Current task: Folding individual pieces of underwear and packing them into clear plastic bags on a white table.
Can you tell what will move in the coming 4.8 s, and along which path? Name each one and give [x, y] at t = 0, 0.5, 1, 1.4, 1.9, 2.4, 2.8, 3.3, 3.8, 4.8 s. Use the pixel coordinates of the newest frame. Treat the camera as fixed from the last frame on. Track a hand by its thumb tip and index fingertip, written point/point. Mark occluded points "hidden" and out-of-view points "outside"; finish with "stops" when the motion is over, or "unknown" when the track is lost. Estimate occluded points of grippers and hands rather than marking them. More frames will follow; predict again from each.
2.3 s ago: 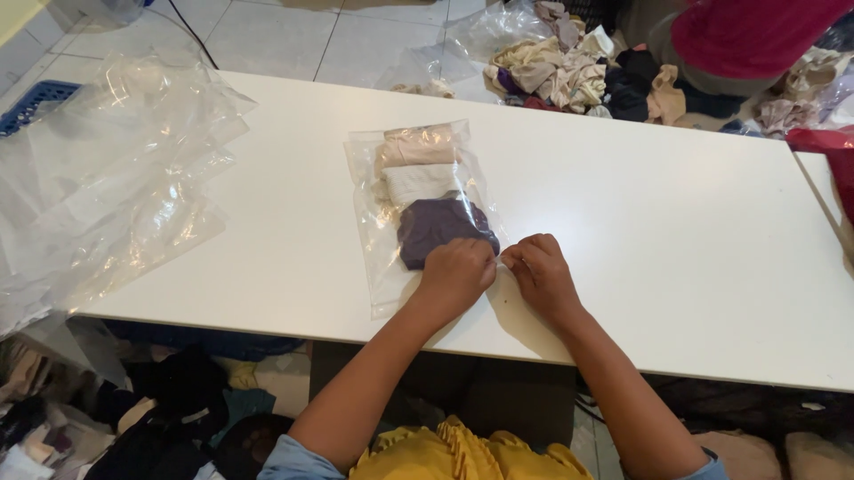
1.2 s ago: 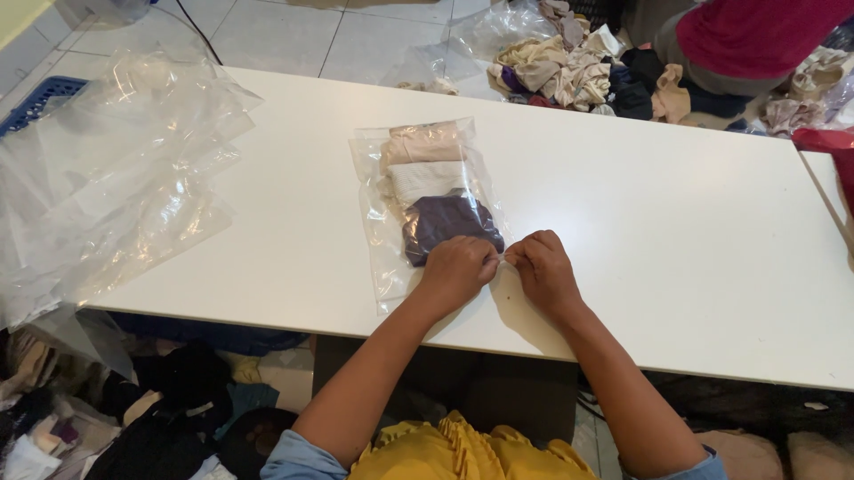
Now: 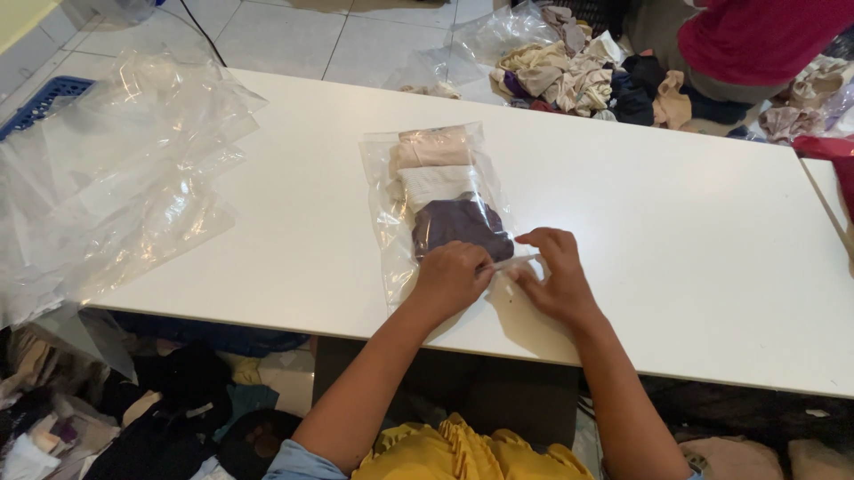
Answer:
clear plastic bag of folded underwear: [442, 209] [442, 208] [445, 208] [451, 207] [452, 207] [457, 206] [455, 206] [457, 205] [464, 205] [470, 203]
left hand: [489, 269]/[483, 268] [493, 272]/[486, 272] [494, 274]/[487, 269] [486, 273]/[482, 272] [485, 273]/[484, 272] [482, 276]/[477, 273] [475, 274]/[471, 279] [477, 273]/[473, 280] [478, 269]/[475, 276] [469, 274]/[465, 278]
right hand: [515, 262]/[518, 253] [506, 266]/[506, 271] [515, 259]/[512, 266] [507, 265]/[507, 266] [501, 267]/[506, 271] [514, 258]/[514, 264] [496, 268]/[498, 273] [494, 267]/[501, 271] [497, 266]/[504, 269] [504, 264]/[508, 266]

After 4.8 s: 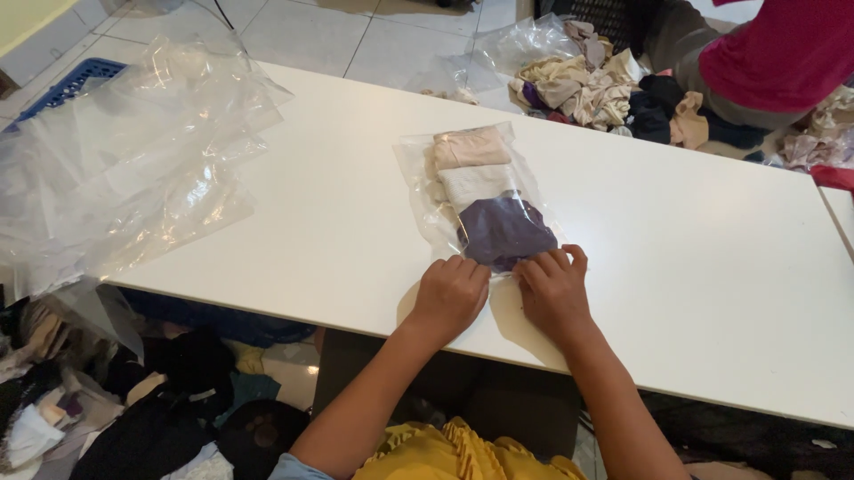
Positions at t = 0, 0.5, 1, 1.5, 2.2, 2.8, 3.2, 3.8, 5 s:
right hand: [516, 269]/[520, 271] [498, 278]/[506, 282] [505, 274]/[510, 279] [495, 279]/[498, 281] [495, 275]/[501, 272] [492, 276]/[497, 279] [500, 270]/[505, 273] [492, 276]/[497, 278] [499, 271]/[506, 276]

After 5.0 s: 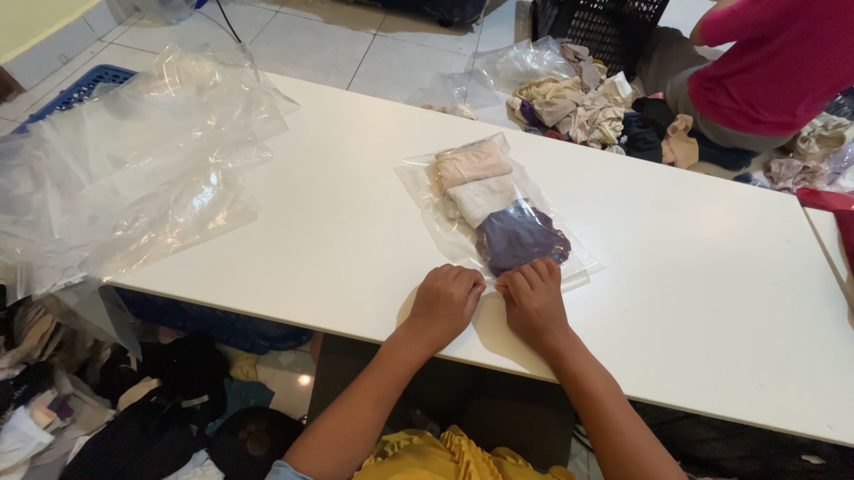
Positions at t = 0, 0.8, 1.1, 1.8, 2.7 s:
clear plastic bag of folded underwear: [498, 213] [493, 217] [489, 220] [480, 231] [475, 233]
left hand: [480, 285]/[477, 282] [479, 278]/[466, 277] [473, 270]/[454, 276] [450, 256]/[443, 271] [415, 311]/[419, 308]
right hand: [496, 282]/[503, 287] [477, 276]/[480, 278] [469, 274]/[480, 277] [542, 291]/[551, 289] [489, 323]/[483, 275]

